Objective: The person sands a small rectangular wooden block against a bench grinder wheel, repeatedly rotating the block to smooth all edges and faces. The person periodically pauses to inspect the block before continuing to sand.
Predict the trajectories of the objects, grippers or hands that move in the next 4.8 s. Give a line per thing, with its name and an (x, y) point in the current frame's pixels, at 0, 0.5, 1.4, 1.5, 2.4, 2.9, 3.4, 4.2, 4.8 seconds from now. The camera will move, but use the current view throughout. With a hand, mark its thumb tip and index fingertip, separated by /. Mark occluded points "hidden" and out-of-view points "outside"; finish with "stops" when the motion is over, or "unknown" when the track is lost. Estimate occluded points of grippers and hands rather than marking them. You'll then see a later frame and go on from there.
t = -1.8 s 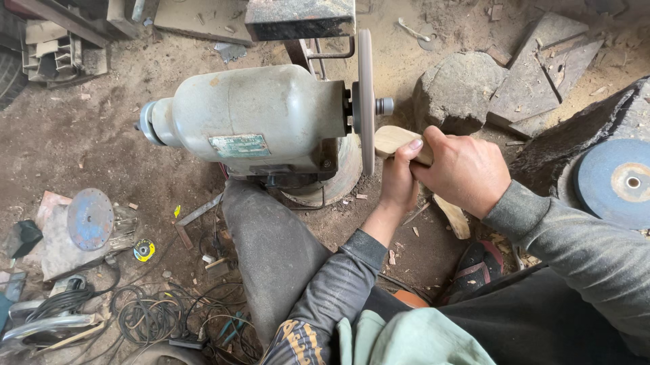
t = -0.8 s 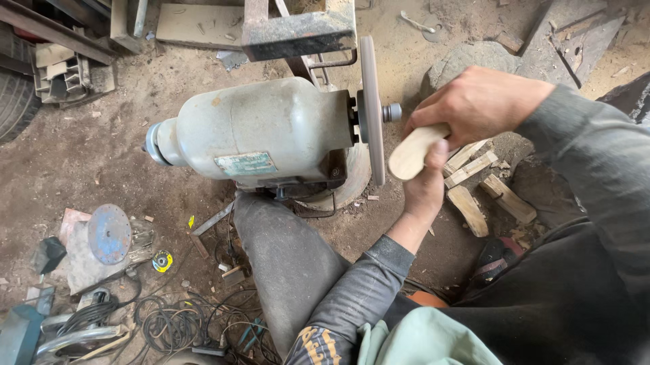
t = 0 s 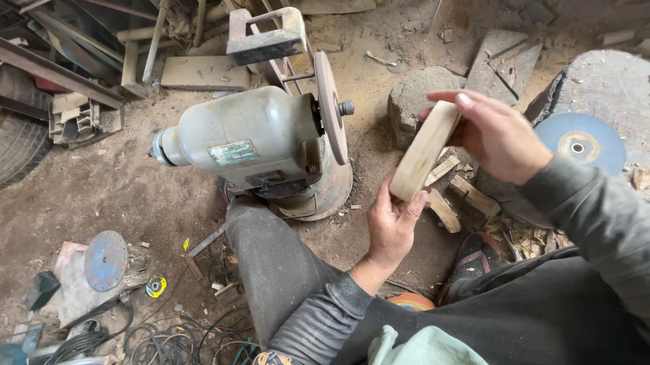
small pale wooden block: (425, 150) (387, 166) (367, 164) (367, 164) (364, 145) (366, 161) (397, 175) (382, 157) (378, 153)
left hand: (421, 193)/(403, 166) (399, 194)/(413, 209) (384, 189)/(390, 210) (382, 188)/(388, 208) (373, 161)/(381, 181) (379, 184)/(387, 204) (391, 210)/(404, 235) (384, 187)/(387, 187) (380, 181)/(387, 190)
right hand: (464, 99)/(432, 97) (384, 127)/(381, 128) (361, 127)/(367, 130) (362, 126)/(367, 129) (367, 106)/(370, 114) (363, 123)/(370, 123) (415, 145)/(403, 131) (384, 130)/(394, 119) (381, 125)/(388, 115)

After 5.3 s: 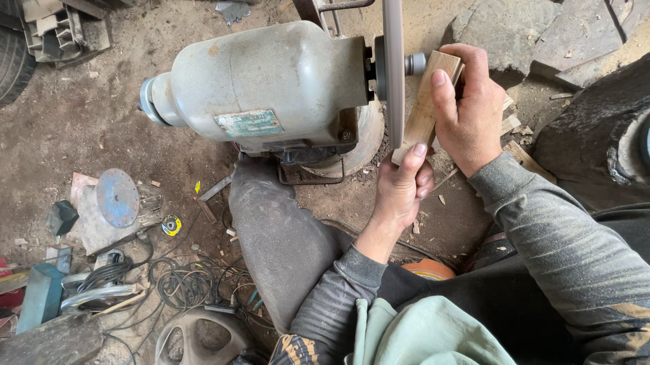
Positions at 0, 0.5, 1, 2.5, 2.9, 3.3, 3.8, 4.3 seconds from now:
small pale wooden block: (426, 108) (420, 111) (415, 115) (409, 178) (443, 160) (427, 122) (428, 105) (414, 118)
left hand: (422, 148)/(427, 156) (420, 148)/(420, 155) (415, 152)/(417, 169) (410, 214)/(423, 226) (442, 206)/(430, 192) (425, 165)/(425, 163) (426, 147)/(429, 150) (413, 157)/(420, 160)
right hand: (439, 69)/(450, 53) (439, 69)/(443, 53) (440, 68)/(432, 61) (418, 139)/(420, 122) (482, 126)/(461, 102) (454, 85)/(445, 65) (452, 65)/(444, 46) (429, 79)/(430, 61)

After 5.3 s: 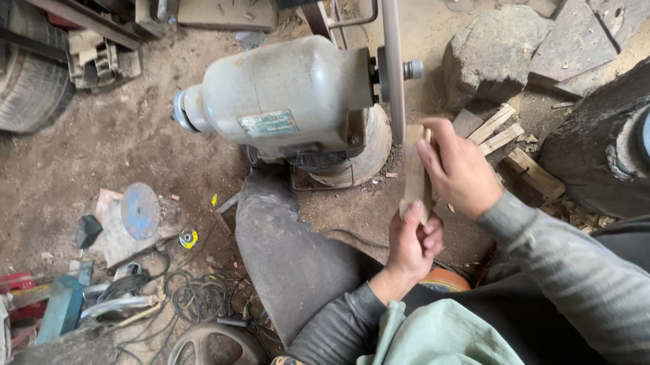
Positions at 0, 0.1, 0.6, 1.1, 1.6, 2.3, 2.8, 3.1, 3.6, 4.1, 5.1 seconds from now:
small pale wooden block: (416, 173) (428, 176) (440, 146) (430, 121) (421, 112) (412, 125) (407, 149) (407, 161) (438, 179) (422, 129) (414, 128)
left hand: (415, 204)/(429, 203) (418, 208)/(434, 204) (442, 183)/(445, 184) (440, 157)/(437, 165) (433, 146)/(432, 161) (420, 159)/(420, 171) (413, 182)/(415, 195) (413, 195)/(417, 207) (446, 222)/(421, 206) (432, 164)/(434, 170) (419, 156)/(422, 174)
right hand: (423, 146)/(426, 124) (442, 148)/(447, 126) (454, 108)/(448, 97) (450, 79)/(440, 70) (440, 68)/(433, 64) (427, 83)/(424, 75) (423, 108)/(422, 99) (418, 120)/(419, 108) (467, 150)/(450, 127) (445, 88)/(437, 78) (433, 82)/(427, 72)

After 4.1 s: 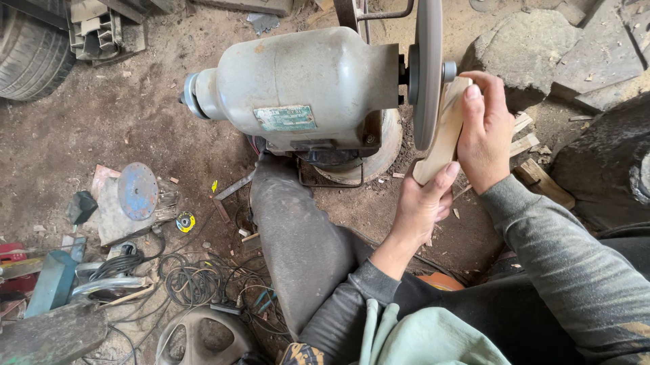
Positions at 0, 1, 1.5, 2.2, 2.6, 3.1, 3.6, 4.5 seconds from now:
small pale wooden block: (446, 130) (437, 128) (427, 151) (450, 173) (445, 145) (453, 122) (448, 114) (439, 115)
left hand: (453, 169)/(452, 174) (439, 158)/(439, 177) (430, 182)/(435, 201) (450, 209)/(422, 191) (438, 185)/(420, 176) (442, 163)/(429, 161) (440, 157)/(425, 152) (439, 152)/(434, 154)
right hand: (476, 88)/(467, 77) (463, 81)/(458, 69) (447, 107)/(447, 95) (479, 145)/(473, 123) (479, 114)/(466, 93) (490, 83)/(476, 69) (485, 73)/(465, 61) (471, 61)/(455, 59)

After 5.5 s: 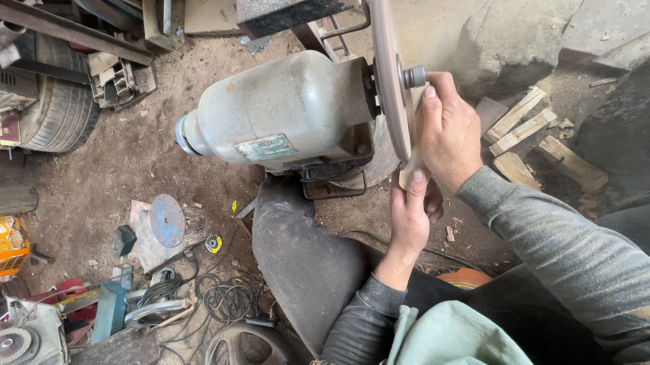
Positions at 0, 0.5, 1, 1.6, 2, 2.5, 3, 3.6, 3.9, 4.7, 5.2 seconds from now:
small pale wooden block: (414, 137) (431, 152) (430, 117) (428, 117) (417, 129) (417, 152) (429, 128) (420, 158) (453, 172) (464, 123) (459, 113)
left hand: (416, 173)/(426, 170) (432, 192)/(417, 188) (438, 161)/(431, 157) (436, 160)/(418, 155) (425, 165)/(419, 162) (427, 189)/(419, 184) (437, 165)/(431, 163) (431, 197)/(428, 195) (455, 209)/(441, 197) (473, 110)/(480, 87) (460, 98)/(469, 94)
right hand: (432, 90)/(423, 85) (459, 114)/(444, 98) (454, 65)/(438, 61) (455, 67)/(438, 63) (438, 74)/(425, 71) (433, 108)/(422, 104) (447, 73)/(439, 76) (429, 109)/(424, 109) (443, 177)/(461, 144) (483, 140)/(475, 97) (472, 132)/(470, 101)

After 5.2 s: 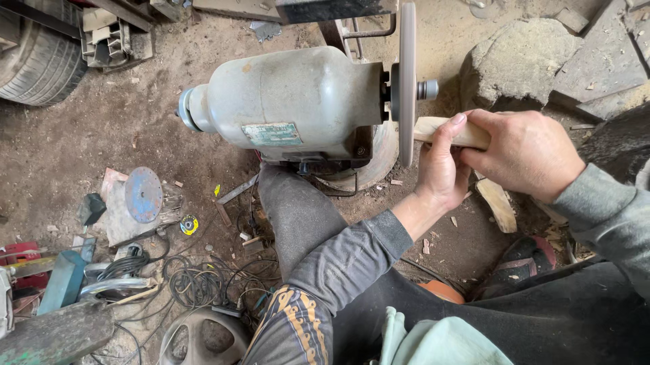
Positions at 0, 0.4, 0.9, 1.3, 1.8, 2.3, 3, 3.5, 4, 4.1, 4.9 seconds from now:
small pale wooden block: (454, 133) (454, 134) (455, 133) (455, 125) (455, 127) (454, 128) (467, 138) (460, 140) stops
left hand: (458, 119)/(466, 117) (457, 122)/(474, 112) (458, 120)/(473, 111) (456, 112)/(473, 108) (456, 115)/(472, 104) (454, 118)/(469, 108) (477, 145)/(474, 125) (463, 133)/(464, 124) stops
right hand: (463, 153)/(466, 123) (467, 153)/(463, 115) (470, 155)/(465, 117) (464, 145)/(469, 118) (468, 145)/(459, 107) (464, 148)/(459, 108) (503, 118)/(498, 115) (485, 113)/(479, 117) stops

